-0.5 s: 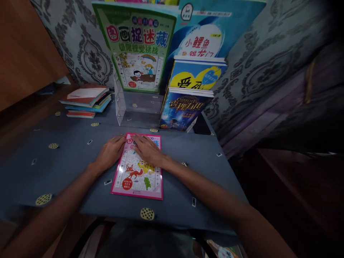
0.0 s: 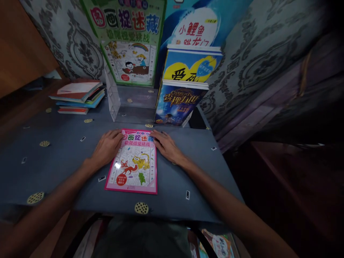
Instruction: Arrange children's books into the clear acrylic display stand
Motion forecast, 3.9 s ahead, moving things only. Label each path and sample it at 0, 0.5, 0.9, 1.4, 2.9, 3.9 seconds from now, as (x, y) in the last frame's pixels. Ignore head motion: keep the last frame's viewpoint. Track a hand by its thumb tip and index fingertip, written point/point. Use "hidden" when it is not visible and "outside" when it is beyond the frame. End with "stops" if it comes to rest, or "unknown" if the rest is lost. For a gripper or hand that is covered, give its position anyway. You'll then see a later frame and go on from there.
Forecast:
left hand: (123, 140)/(126, 139) (131, 143)/(134, 137) (131, 142)/(134, 137) (130, 143)/(134, 137) (149, 145)/(146, 142) (150, 146)/(147, 142)
right hand: (154, 141)/(147, 135) (155, 154)/(148, 149) (145, 212)/(136, 205) (138, 218)/(128, 205) (163, 133)/(157, 132) (165, 133)/(157, 132)

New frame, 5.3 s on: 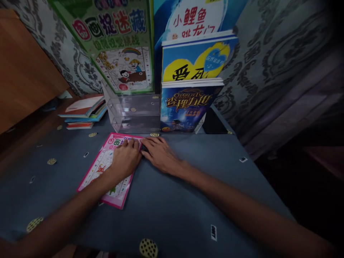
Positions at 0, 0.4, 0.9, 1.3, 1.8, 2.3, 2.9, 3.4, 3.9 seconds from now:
left hand: (139, 150)/(138, 143) (127, 191)/(132, 169) (113, 209)/(122, 186) (112, 208)/(121, 187) (113, 210)/(121, 188) (111, 182)/(119, 172) (102, 152)/(101, 145) unknown
right hand: (141, 152)/(138, 143) (140, 153)/(138, 145) (140, 157)/(138, 147) (133, 198)/(122, 185) (126, 219)/(111, 212) (125, 203)/(115, 197) (121, 182)/(126, 161) (129, 176)/(129, 156) (132, 161)/(137, 152)

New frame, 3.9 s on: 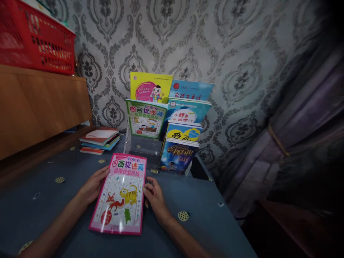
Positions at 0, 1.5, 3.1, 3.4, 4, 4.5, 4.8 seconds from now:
pink picture book with fox and tiger: (122, 191) (139, 138) (148, 108) (147, 109) (147, 109) (145, 114) (146, 117)
left hand: (114, 172)/(115, 167) (121, 134)/(125, 132) (131, 107)/(129, 102) (132, 107)/(131, 104) (133, 107)/(131, 105) (133, 113)/(131, 110) (134, 115)/(131, 113)
right hand: (141, 187)/(143, 181) (158, 147)/(154, 146) (163, 115)/(159, 110) (164, 115)/(159, 111) (163, 116)/(163, 120) (161, 119)/(160, 122) (164, 118)/(162, 118)

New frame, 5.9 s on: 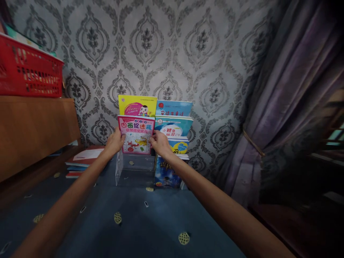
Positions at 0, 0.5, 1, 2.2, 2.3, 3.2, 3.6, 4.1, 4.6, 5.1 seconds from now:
right hand: (150, 138)/(148, 134) (149, 139)/(148, 130) (146, 142)/(144, 132) (145, 144)/(143, 134) (145, 144)/(143, 134) (144, 145)/(142, 136) (143, 146)/(140, 137) stops

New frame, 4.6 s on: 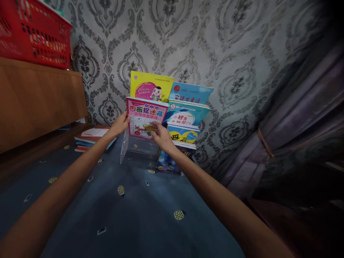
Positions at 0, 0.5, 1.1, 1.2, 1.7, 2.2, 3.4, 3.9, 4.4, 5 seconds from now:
left hand: (129, 117)/(131, 117) (129, 114)/(131, 116) (129, 114)/(130, 116) (129, 114)/(130, 116) (129, 114)/(131, 116) (129, 114)/(131, 117) (129, 117)/(130, 114) (119, 126)/(122, 121) (103, 143)/(98, 137) (94, 144)/(97, 143)
right hand: (151, 131)/(149, 122) (151, 129)/(148, 121) (151, 129)/(148, 121) (151, 129)/(149, 121) (152, 129)/(149, 121) (152, 130)/(150, 121) (152, 133)/(151, 124) (144, 148)/(140, 139) (98, 253)/(89, 230) (99, 248)/(91, 236)

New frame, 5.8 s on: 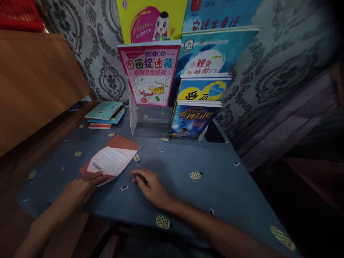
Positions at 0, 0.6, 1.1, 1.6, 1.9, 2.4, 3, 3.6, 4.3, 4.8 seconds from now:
reddish-brown and white book: (112, 159) (143, 171) (144, 171) (153, 160) (153, 160) (153, 160) (153, 160) (153, 160) (153, 158) (147, 157)
left hand: (93, 188)/(106, 178) (114, 187)/(127, 181) (129, 187)/(138, 173) (128, 163)/(130, 152) (128, 163)/(131, 153) (139, 153)/(139, 145) (150, 175)/(152, 155) (146, 176)/(148, 163) (133, 171)/(128, 169) (124, 152)/(113, 136)
right hand: (137, 179)/(128, 176) (115, 169)/(117, 158) (156, 168)/(156, 154) (156, 168)/(156, 156) (156, 192)/(157, 170) (171, 181)/(167, 166) (165, 184)/(161, 165) (158, 186)/(156, 166) (157, 171)/(152, 170) (156, 168)/(149, 163)

